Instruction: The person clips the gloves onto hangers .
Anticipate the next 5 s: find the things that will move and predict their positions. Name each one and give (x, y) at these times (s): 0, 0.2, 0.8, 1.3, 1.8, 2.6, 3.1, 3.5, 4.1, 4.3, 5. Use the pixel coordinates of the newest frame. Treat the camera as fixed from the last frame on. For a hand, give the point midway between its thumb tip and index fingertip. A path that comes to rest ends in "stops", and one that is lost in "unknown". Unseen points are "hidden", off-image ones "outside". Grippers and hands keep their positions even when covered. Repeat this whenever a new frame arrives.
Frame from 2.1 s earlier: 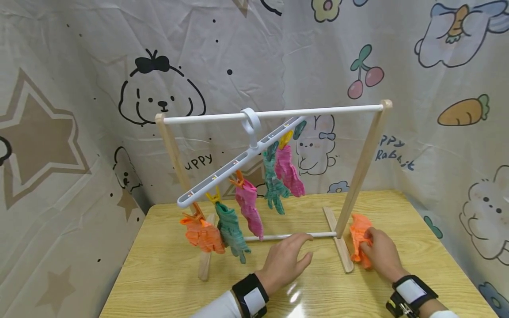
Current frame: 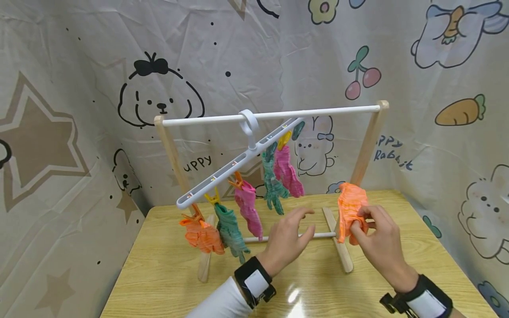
orange glove: (351, 210) (349, 210) (340, 207) (338, 206) (337, 206) (335, 206) stops
left hand: (307, 215) (309, 207) (312, 189) (314, 174) (313, 154) (303, 144) (297, 143) (295, 139) (295, 136) (298, 137) (311, 143)
right hand: (348, 216) (345, 216) (339, 212) (336, 209) (335, 209) stops

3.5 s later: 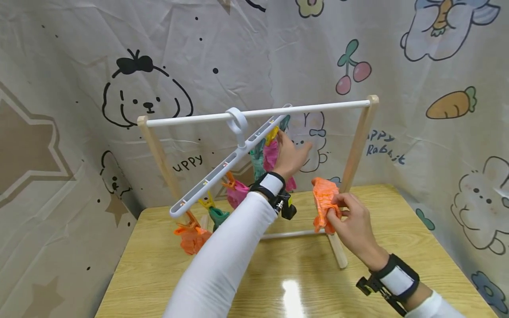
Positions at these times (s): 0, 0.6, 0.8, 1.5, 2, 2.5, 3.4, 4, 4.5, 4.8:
left hand: (286, 136) (286, 134) (289, 135) (302, 140) (312, 148) (318, 157) (318, 163) stops
right hand: (323, 204) (323, 204) (323, 204) (324, 206) (324, 207) (323, 211) (322, 215) (322, 215) (325, 213) (329, 212)

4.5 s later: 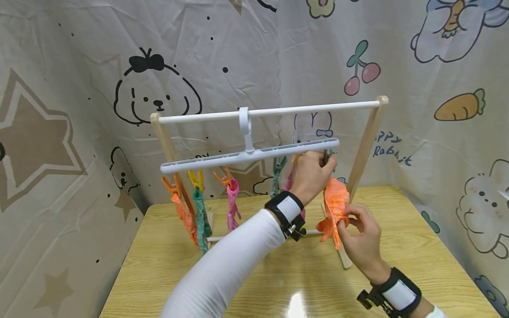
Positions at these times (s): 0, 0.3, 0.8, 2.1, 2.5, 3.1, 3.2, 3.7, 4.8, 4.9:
orange glove: (335, 208) (339, 207) (337, 205) (329, 201) (329, 206) (333, 205) (333, 204) (330, 199) (326, 204) (326, 203)
right hand: (332, 212) (336, 211) (331, 207) (321, 201) (321, 205) (324, 203) (324, 202) (321, 198) (318, 203) (318, 202)

